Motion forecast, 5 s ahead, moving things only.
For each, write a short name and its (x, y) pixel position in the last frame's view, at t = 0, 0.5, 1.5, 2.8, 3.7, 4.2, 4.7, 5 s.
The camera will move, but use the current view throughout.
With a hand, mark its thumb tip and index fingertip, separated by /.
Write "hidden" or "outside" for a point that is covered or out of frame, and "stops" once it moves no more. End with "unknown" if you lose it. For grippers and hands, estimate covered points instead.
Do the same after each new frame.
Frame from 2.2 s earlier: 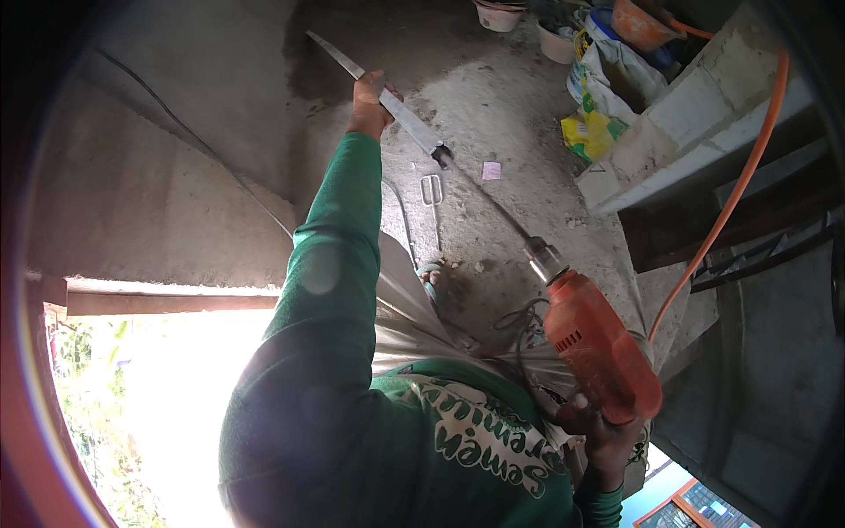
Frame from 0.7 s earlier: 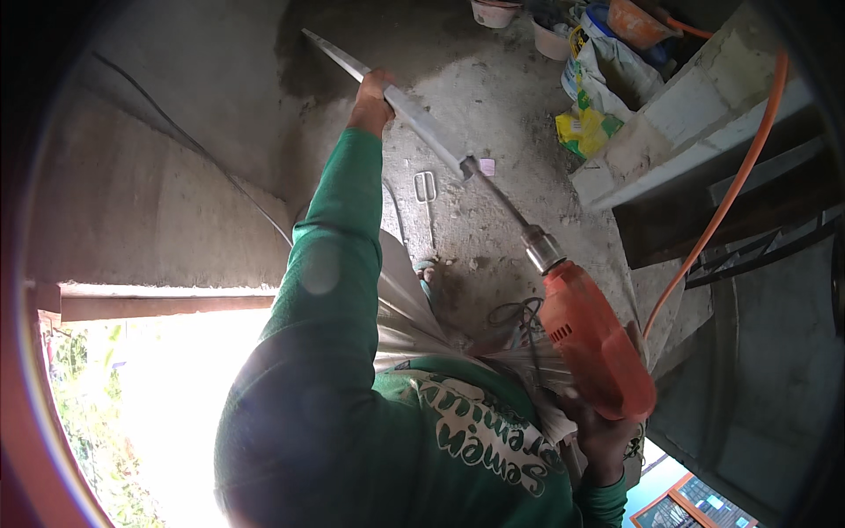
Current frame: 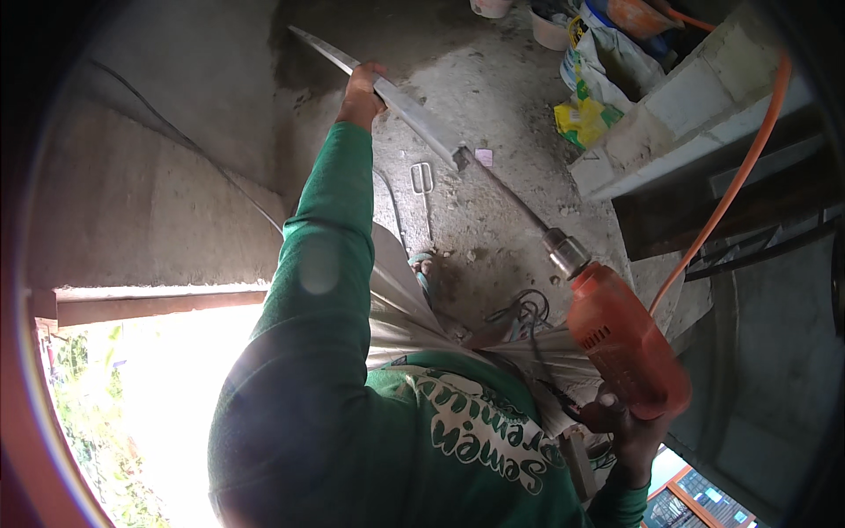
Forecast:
long hollow aluminium bar: (385, 91) (390, 96) (391, 93) (394, 83) (397, 92) (392, 87) (393, 85) (402, 77)
orange electric drill with long bit: (614, 327) (620, 333) (585, 325) (560, 344) (552, 349) (591, 372) (575, 349) (602, 363)
left hand: (377, 62)/(381, 68) (382, 66)/(379, 73) (382, 62)/(383, 69) (396, 59)/(395, 65) (398, 64)/(395, 71) (391, 56)/(393, 61) (393, 56)/(393, 63) (395, 49)/(397, 54)
right hand: (597, 405)/(631, 364) (616, 398)/(637, 361) (570, 389)/(608, 345) (547, 400)/(577, 365) (542, 404)/(582, 360) (580, 424)/(612, 384) (555, 415)/(612, 367) (585, 426)/(620, 388)

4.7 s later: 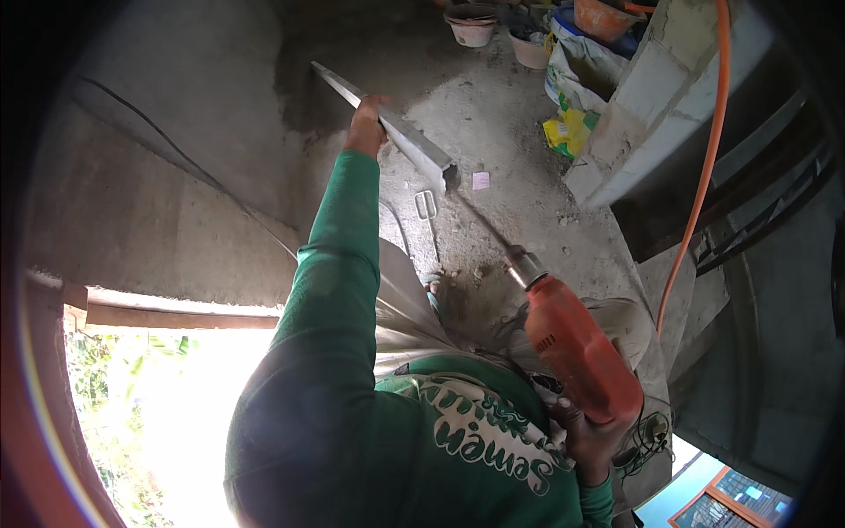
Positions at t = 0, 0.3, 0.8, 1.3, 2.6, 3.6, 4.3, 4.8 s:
orange electric drill with long bit: (570, 335) (602, 348) (586, 317) (592, 307) (589, 318) (612, 298) (611, 316) (598, 303)
right hand: (557, 402)/(612, 351) (590, 411)/(626, 374) (577, 374)/(610, 350) (583, 368)/(605, 346) (577, 380)/(617, 344) (607, 361)/(651, 313) (602, 378)/(636, 339) (592, 368)/(625, 327)

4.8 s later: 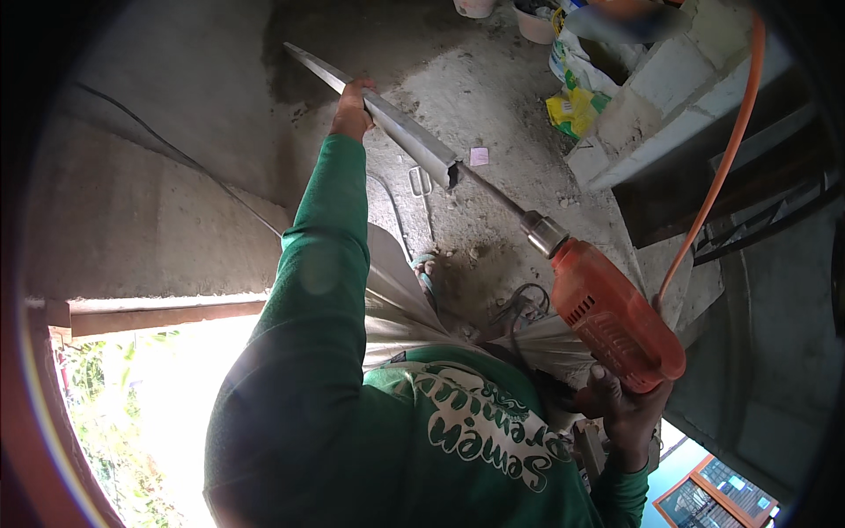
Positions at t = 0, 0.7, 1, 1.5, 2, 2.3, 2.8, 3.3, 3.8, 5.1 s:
long hollow aluminium bar: (376, 107) (375, 107) (369, 104) (366, 109) (366, 108) (369, 97) (369, 91) (387, 94) (385, 82) (371, 63)
orange electric drill with long bit: (605, 304) (597, 310) (592, 299) (575, 303) (579, 295) (612, 314) (684, 345) (697, 327) (686, 248) (544, 226)
left hand: (368, 77)/(370, 83) (361, 75)/(363, 81) (358, 74)/(357, 81) (357, 79)/(357, 85) (357, 79)/(358, 84) (354, 68)/(361, 71) (351, 62)/(357, 64) (370, 66)/(371, 70) (368, 53)/(369, 59) (372, 25)/(365, 30)
right hand: (596, 374)/(630, 328) (591, 377)/(617, 341) (585, 365)/(607, 331) (567, 369)/(595, 332) (567, 359)/(610, 309) (606, 382)/(631, 341) (689, 407)/(699, 378) (708, 388)/(715, 360) (692, 293)/(679, 279) (541, 237)/(548, 245)

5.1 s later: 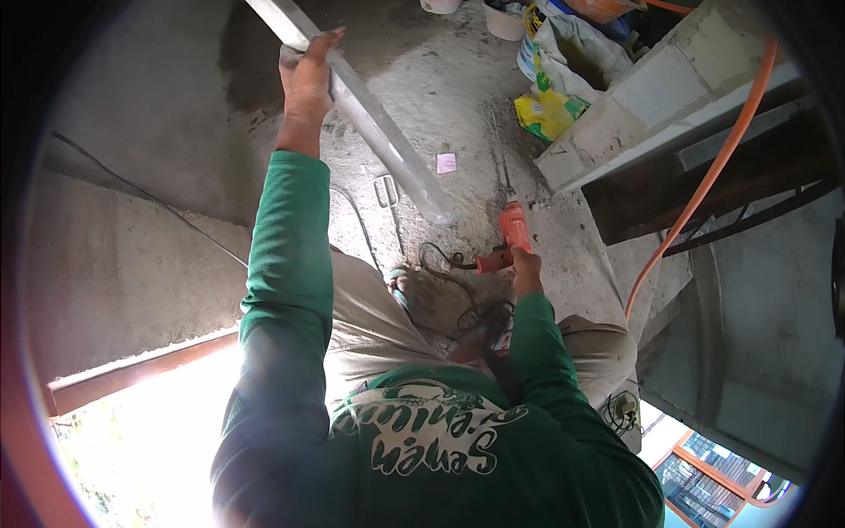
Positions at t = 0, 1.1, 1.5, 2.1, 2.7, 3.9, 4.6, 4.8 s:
long hollow aluminium bar: (335, 74) (546, 106) (518, 84) (548, 122) (616, 155) (551, 91) (544, 90) (555, 93)
left hand: (339, 30)/(329, 35) (404, 69)/(415, 34) (369, 57)/(361, 28) (360, 51)/(351, 33) (360, 48)/(353, 46) (376, 51)/(364, 35) (372, 51)/(369, 48) (374, 53)/(367, 48)
right hand: (512, 242)/(518, 248) (499, 98)/(511, 83) (499, 36)/(517, 13) (522, 104)/(525, 98) (660, 115)/(661, 115) (504, 92)/(541, 74) (536, 34)/(559, 35) (520, 76)/(542, 67)

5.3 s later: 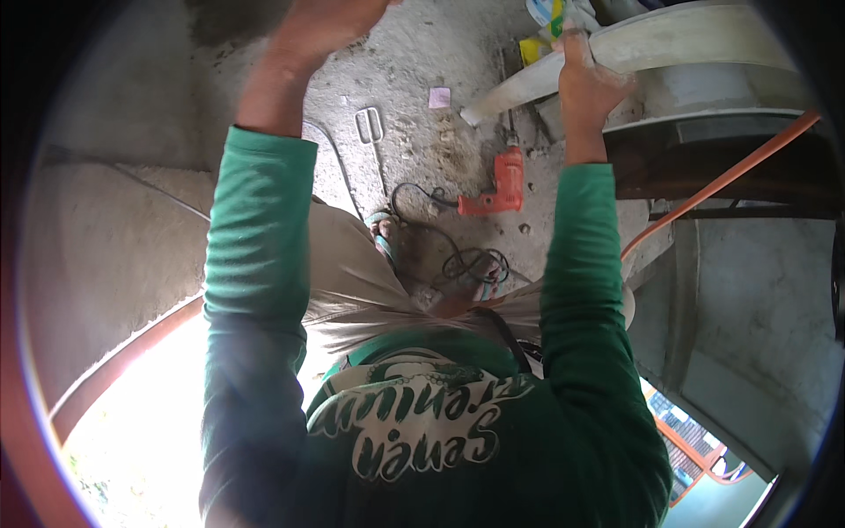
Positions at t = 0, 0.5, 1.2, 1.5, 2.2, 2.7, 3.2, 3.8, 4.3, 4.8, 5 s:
long hollow aluminium bar: (601, 50) (630, 53) (666, 60) hidden (744, 60) (696, 107) (649, 170) (676, 284) (673, 274) (592, 128) (483, 75)
left hand: outside outside (494, 13)/outside unknown

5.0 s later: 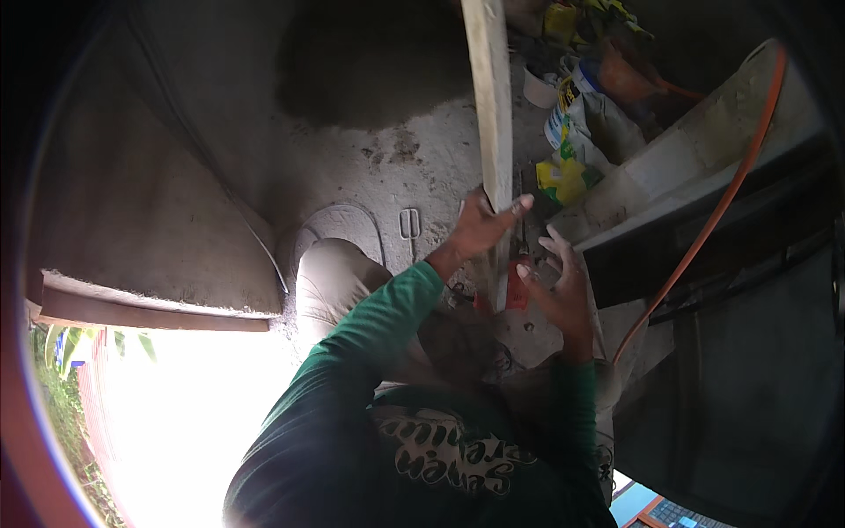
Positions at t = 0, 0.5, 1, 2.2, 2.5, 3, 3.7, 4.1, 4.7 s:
long hollow aluminium bar: (498, 185) (435, 190) (410, 161) (367, 157) (362, 154) (363, 152) (378, 95) (372, 71) (357, 70)
left hand: (528, 200)/(519, 197) (436, 145)/(439, 156) (416, 106)/(413, 119) (369, 95)/(371, 107) (366, 91)/(369, 104) (364, 91)/(370, 105) (349, 56)/(371, 61) (338, 53)/(354, 42) (325, 56)/(331, 44)
right hand: (525, 265)/(555, 224) (516, 279)/(511, 258) (530, 280)/(538, 262) (472, 261)/(475, 252) (473, 254)/(472, 252) (470, 245)/(473, 237) (477, 256)/(484, 248) (493, 264)/(500, 252) (497, 243)/(503, 235)

